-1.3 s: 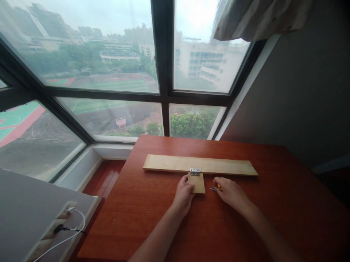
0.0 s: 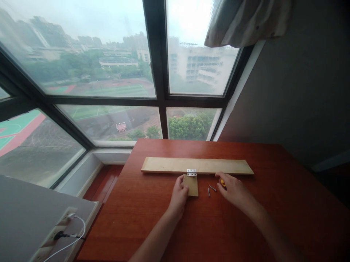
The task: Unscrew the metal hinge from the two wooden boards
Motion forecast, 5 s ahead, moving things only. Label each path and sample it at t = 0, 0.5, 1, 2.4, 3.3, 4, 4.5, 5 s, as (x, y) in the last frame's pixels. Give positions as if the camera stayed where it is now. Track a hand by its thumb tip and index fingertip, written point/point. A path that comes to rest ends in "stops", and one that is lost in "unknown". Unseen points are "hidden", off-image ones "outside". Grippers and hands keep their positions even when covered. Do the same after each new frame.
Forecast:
yellow and black screwdriver: (223, 183) (231, 183) (209, 161) (191, 159) stops
small square wooden board: (191, 186) (179, 186) (177, 188) (177, 188) (177, 188) (177, 188) (177, 188) (178, 192)
left hand: (190, 187)/(187, 176) (175, 186)/(174, 172) (175, 171)/(178, 163) (183, 174)/(182, 161) (183, 174)/(181, 162) (183, 175)/(181, 161) (183, 176)/(181, 161) (186, 183)/(181, 160)
right hand: (220, 184)/(215, 178) (223, 167)/(220, 152) (211, 149)/(210, 143) (190, 151)/(187, 146) (190, 149)/(190, 145) (191, 152)/(189, 144) (193, 153)/(188, 143) (188, 151)/(186, 147)

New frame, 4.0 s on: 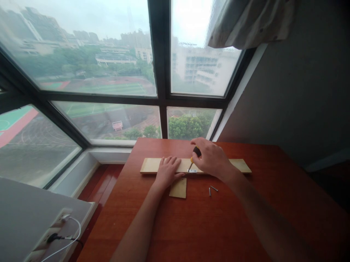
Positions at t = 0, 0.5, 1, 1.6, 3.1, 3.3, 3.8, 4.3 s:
yellow and black screwdriver: (194, 158) (193, 158) (193, 159) (195, 159) (204, 157) (204, 157) (203, 159) (200, 161)
small square wooden board: (178, 188) (178, 188) (180, 192) (182, 194) stops
left hand: (184, 175)/(182, 161) (184, 176)/(182, 161) (187, 183)/(181, 160) (182, 176)/(181, 160) stops
right hand: (194, 152)/(192, 144) (196, 153)/(191, 143) (191, 151)/(189, 147) (195, 150)/(191, 142) (206, 151)/(203, 142) (207, 150)/(204, 143) (204, 151)/(202, 144) (200, 153)/(196, 146)

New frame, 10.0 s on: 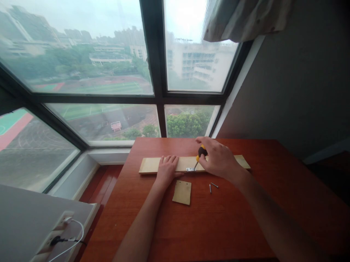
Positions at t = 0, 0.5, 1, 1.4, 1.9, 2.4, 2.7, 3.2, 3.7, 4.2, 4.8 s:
right hand: (203, 154)/(196, 141) (202, 152)/(196, 141) (199, 150)/(199, 143) (204, 148)/(200, 143) (200, 147)/(198, 141) (200, 147)/(197, 141) (197, 143)/(203, 139) (198, 141)/(205, 140) (198, 141)/(205, 139) (198, 143)/(198, 142) (201, 149)/(193, 138)

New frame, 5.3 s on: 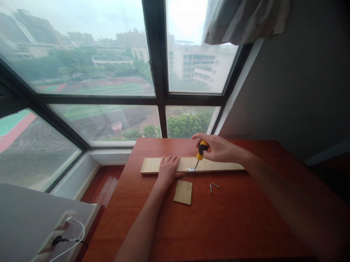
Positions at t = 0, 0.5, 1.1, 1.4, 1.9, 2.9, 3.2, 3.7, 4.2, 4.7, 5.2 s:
right hand: (204, 152)/(192, 140) (204, 151)/(196, 141) (203, 148)/(196, 139) (202, 147)/(195, 141) (204, 147)/(197, 141) (197, 143)/(204, 141) (202, 148)/(198, 139) (204, 149)/(196, 140) (204, 149)/(196, 141) (201, 148)/(198, 141) (204, 148)/(198, 139)

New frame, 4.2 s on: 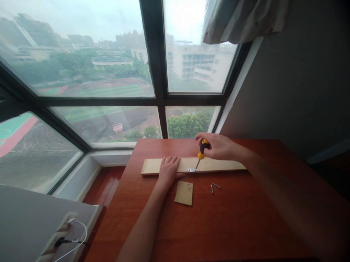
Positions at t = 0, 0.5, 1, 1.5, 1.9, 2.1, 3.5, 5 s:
yellow and black screwdriver: (201, 154) (201, 154) (201, 154) (201, 154) (200, 155) (200, 154) (199, 165) (219, 167)
right hand: (204, 149)/(196, 141) (201, 149)/(198, 141) (205, 148)/(198, 139) (204, 149)/(195, 139) (202, 149)/(196, 138) (200, 147)/(198, 136) (195, 166)/(199, 166) (194, 169)/(198, 168)

